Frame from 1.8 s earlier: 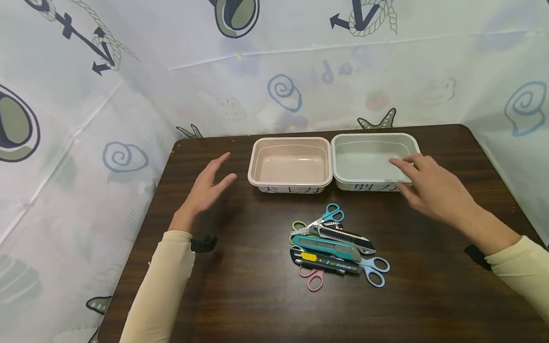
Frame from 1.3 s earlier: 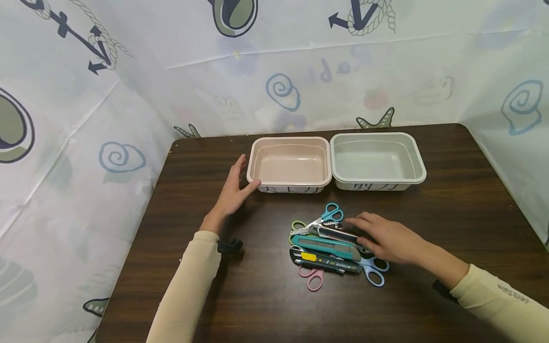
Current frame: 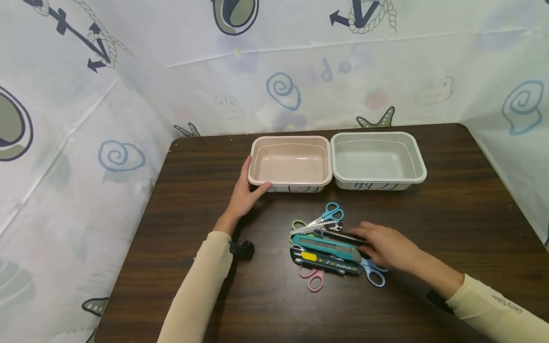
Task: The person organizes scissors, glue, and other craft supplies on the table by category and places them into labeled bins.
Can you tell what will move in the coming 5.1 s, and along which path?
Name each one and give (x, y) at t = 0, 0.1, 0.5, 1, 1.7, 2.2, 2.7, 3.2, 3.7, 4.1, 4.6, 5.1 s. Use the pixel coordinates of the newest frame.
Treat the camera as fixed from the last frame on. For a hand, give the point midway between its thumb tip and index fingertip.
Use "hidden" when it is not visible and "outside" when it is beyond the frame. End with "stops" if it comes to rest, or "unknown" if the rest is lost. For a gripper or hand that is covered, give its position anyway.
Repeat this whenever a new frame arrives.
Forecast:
black and silver utility knife: (347, 237) (347, 237) (344, 224) (332, 185) (315, 173) (303, 173) (298, 175) stops
right hand: (347, 240) (348, 240) (347, 227) (335, 188) (308, 170) (299, 172) (299, 176) (296, 176) (304, 186) (320, 218) (325, 244) (326, 245)

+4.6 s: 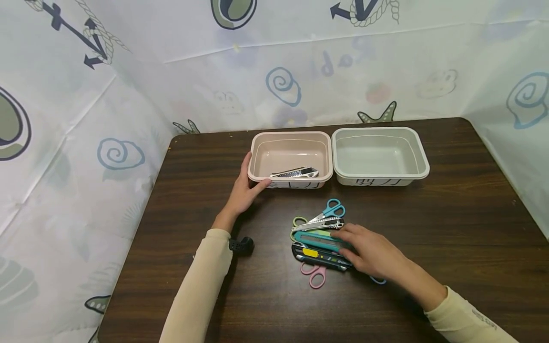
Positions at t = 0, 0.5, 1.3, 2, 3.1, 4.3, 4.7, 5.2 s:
teal utility knife: (329, 244) (328, 243) (331, 244) (335, 241) (322, 200) (300, 173) (299, 175) (298, 177)
right hand: (327, 241) (328, 242) (333, 245) (336, 241) (324, 200) (301, 170) (296, 173) (296, 173)

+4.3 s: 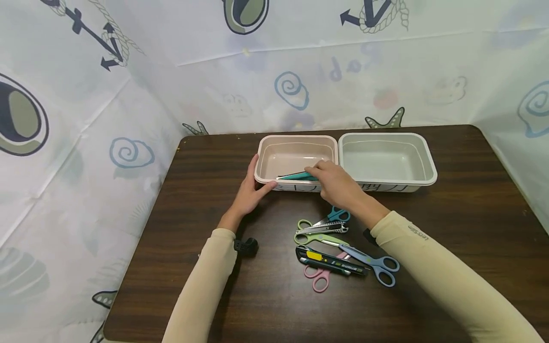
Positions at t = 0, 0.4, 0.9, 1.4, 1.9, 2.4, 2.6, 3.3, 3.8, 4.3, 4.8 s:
right hand: (307, 173) (303, 176) (302, 176) (303, 178) (305, 177) (327, 200) (331, 224) (320, 265) (321, 263) stops

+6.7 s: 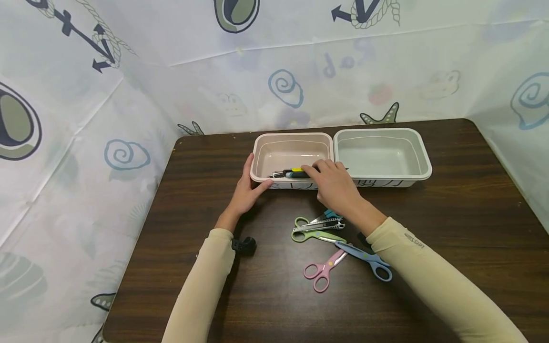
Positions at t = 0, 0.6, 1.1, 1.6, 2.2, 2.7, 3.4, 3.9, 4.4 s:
black utility knife with yellow slider: (312, 172) (305, 176) (295, 177) stops
right hand: (305, 175) (295, 177) (286, 178) (285, 176) (297, 198) (311, 224) (315, 230) (319, 230) (324, 227)

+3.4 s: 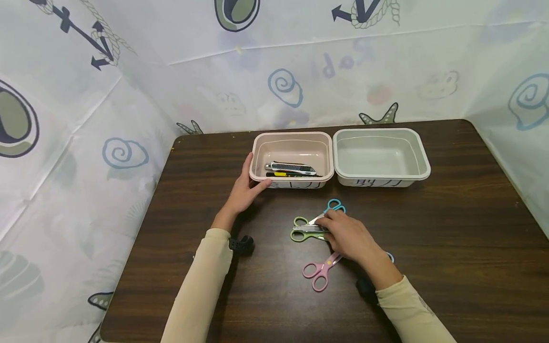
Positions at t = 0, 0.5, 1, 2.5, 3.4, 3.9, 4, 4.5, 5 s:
small silver utility knife: (321, 229) (325, 230) (326, 227) (294, 167) stops
right hand: (314, 229) (318, 230) (323, 226) (292, 168) (292, 167) (295, 169) (295, 169) (290, 166) (301, 176)

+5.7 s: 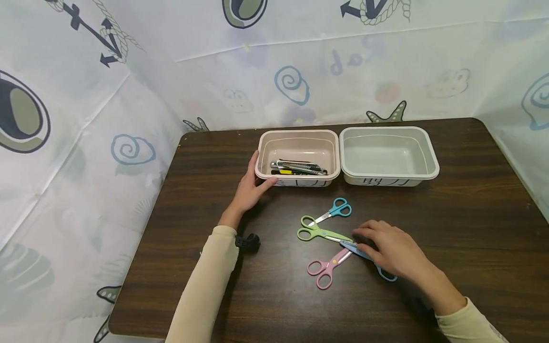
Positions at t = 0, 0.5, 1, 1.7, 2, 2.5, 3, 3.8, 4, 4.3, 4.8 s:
pale blue scissors: (370, 255) (370, 257) (372, 258) (375, 238) (381, 212) (386, 180) (385, 166) stops
right hand: (347, 239) (354, 255) (358, 257) (364, 237) (371, 211) (375, 177) (372, 165) (375, 167) (376, 166) (378, 164) (382, 161)

